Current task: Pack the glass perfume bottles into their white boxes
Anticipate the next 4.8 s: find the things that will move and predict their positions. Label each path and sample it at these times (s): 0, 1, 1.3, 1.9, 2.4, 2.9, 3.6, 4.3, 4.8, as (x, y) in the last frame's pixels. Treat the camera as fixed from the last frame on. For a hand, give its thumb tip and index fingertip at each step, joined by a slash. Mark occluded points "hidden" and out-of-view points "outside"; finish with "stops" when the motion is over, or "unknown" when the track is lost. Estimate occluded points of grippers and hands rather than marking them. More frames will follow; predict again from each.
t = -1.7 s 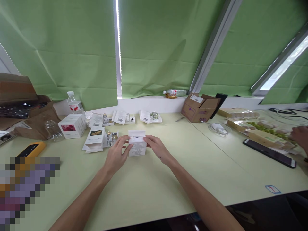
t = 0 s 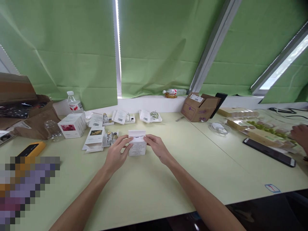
left hand: (131, 145)/(134, 140) (131, 145)/(134, 140) (131, 146)/(133, 139) (131, 146)/(133, 140) (131, 147)/(133, 140) (132, 146)/(129, 135) (131, 146)/(132, 138) stops

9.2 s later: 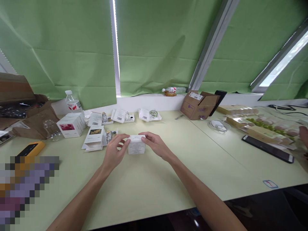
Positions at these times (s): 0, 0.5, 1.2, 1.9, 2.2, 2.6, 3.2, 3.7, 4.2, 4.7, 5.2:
left hand: (129, 141)/(130, 138) (130, 141)/(131, 138) (129, 141)/(131, 138) (129, 141)/(130, 137) (129, 140)/(129, 136) (130, 140)/(132, 140) (130, 139)/(132, 140) (129, 140)/(131, 146) (131, 142)/(135, 141) (135, 146)/(135, 136) (132, 143)/(134, 141)
right hand: (143, 138)/(139, 136) (142, 138)/(139, 136) (142, 138)/(139, 137) (142, 138)/(139, 137) (142, 139)/(139, 137) (142, 139)/(138, 137) (142, 138)/(139, 137) (144, 136)/(142, 139) (143, 136)/(139, 139) (140, 140)/(133, 137) (134, 155)/(130, 143)

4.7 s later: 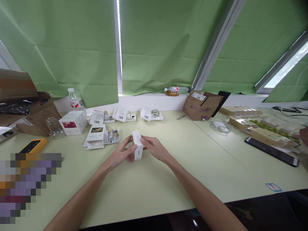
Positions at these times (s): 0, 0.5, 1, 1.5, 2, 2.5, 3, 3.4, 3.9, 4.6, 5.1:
white perfume box with green flower picture: (137, 146) (136, 144) (136, 145) (137, 144) (137, 144) (138, 144) (138, 145) (137, 144) (137, 144) (133, 144) (131, 145)
left hand: (137, 145)/(136, 136) (134, 143)/(136, 140) (135, 143)/(134, 141) (135, 145)/(133, 141) (134, 145)/(136, 134) (134, 144)/(134, 135) (134, 144)/(133, 137) (133, 144)/(133, 135) (132, 143)/(131, 134) (133, 145)/(135, 136) (135, 147)/(136, 136)
right hand: (142, 140)/(135, 136) (135, 154)/(132, 142) (139, 149)/(138, 139) (141, 146)/(140, 138) (142, 145)/(138, 131) (142, 143)/(140, 133) (143, 143)/(141, 137) (142, 144)/(141, 133) (142, 148)/(141, 148) (141, 149)/(140, 150) (138, 151)/(139, 152)

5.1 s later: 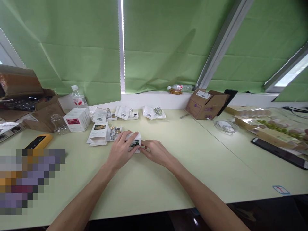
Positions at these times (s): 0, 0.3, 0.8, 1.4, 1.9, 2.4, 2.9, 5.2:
white perfume box with green flower picture: (133, 142) (132, 142) (126, 143) (88, 151) (77, 145) (74, 139) (73, 133) (71, 126)
left hand: (138, 145)/(138, 134) (139, 145)/(136, 134) (133, 146)/(129, 138) (93, 152)/(90, 139) (82, 150)/(80, 136) (80, 142)/(76, 130) (80, 136)/(73, 120) unknown

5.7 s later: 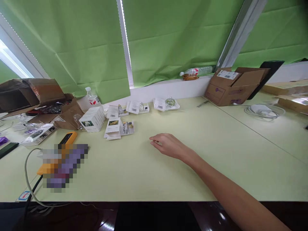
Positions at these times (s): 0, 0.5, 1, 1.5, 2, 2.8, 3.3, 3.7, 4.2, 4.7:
open white perfume box with yellow picture: (113, 128) (113, 128) (113, 128) (114, 128) (126, 127) (140, 126) (140, 126) (138, 125) stops
white tray with glass perfume bottle: (127, 128) (127, 128) (127, 128) (128, 128) (141, 128) (155, 127) stops
right hand: (153, 143)/(151, 144) (154, 143)/(151, 144) (154, 143)/(155, 148) (154, 144)/(151, 144) (161, 132)/(160, 136) (166, 126)/(165, 132) (163, 128)/(161, 126) (154, 130)/(157, 123) (155, 129)/(156, 125) (151, 128)/(156, 129)

